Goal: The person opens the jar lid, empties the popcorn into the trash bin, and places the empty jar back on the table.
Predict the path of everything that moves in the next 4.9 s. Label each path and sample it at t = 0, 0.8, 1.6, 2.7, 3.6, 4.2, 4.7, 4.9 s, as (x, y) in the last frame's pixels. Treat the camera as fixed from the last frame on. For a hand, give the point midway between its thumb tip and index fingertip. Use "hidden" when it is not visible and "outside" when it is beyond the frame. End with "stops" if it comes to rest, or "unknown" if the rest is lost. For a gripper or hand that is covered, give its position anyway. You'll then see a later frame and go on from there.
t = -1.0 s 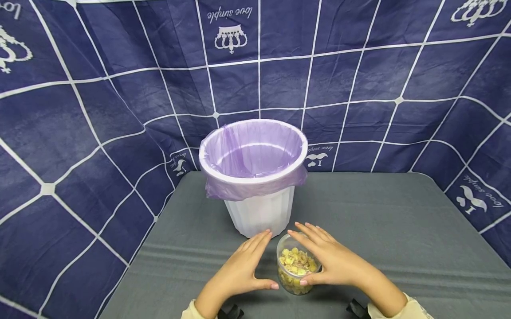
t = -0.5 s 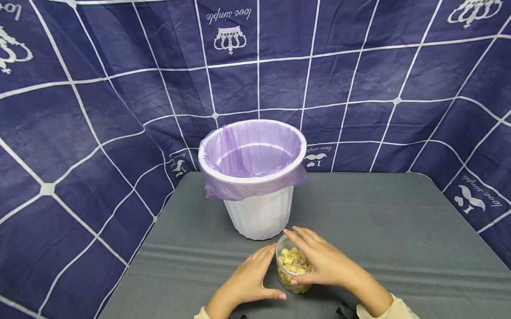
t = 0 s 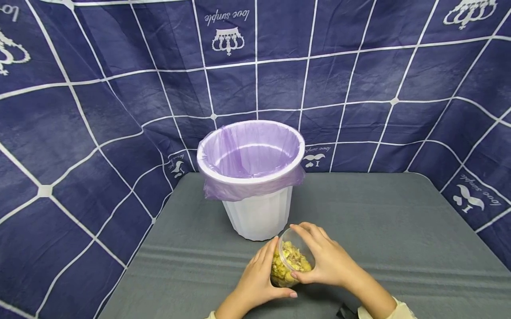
clear round plastic lid: (298, 252) (299, 259) (297, 255) (301, 262) (301, 257) (309, 260) (335, 243) (340, 249)
yellow popcorn: (289, 265) (283, 265) (278, 264) (279, 268) stops
right hand: (289, 253) (289, 266) (289, 258) (291, 264) (292, 257) (300, 266) (328, 246) (335, 251)

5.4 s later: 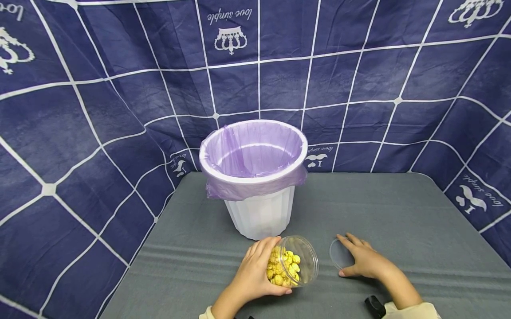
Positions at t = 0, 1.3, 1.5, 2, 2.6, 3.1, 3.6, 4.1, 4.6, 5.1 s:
clear plastic jar: (291, 263) (292, 264) (291, 263) (273, 254) (223, 227) (201, 193) (204, 143) (222, 119) (220, 113) (225, 107)
yellow popcorn: (283, 268) (284, 269) (283, 267) (271, 259) (228, 237) (210, 208) (206, 159) (214, 131) (222, 122) (242, 137)
left hand: (284, 269) (285, 270) (284, 269) (266, 260) (213, 229) (191, 193) (194, 140) (215, 117) (219, 115) (225, 106)
right hand: (338, 258) (305, 141) (300, 140) stops

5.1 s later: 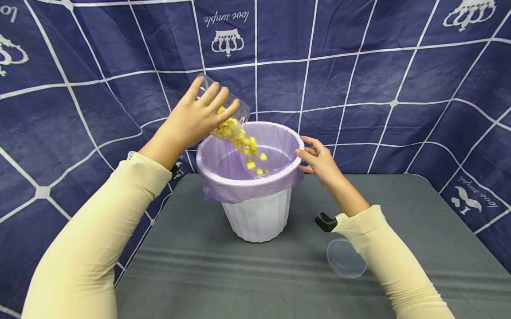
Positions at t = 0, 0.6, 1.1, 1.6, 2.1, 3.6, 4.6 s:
clear plastic jar: (221, 109) (227, 108) (228, 107) (230, 110) (238, 127) (290, 236) (288, 256)
left hand: (221, 107) (239, 115) (229, 111) (220, 114) (229, 128) (281, 240) (279, 261)

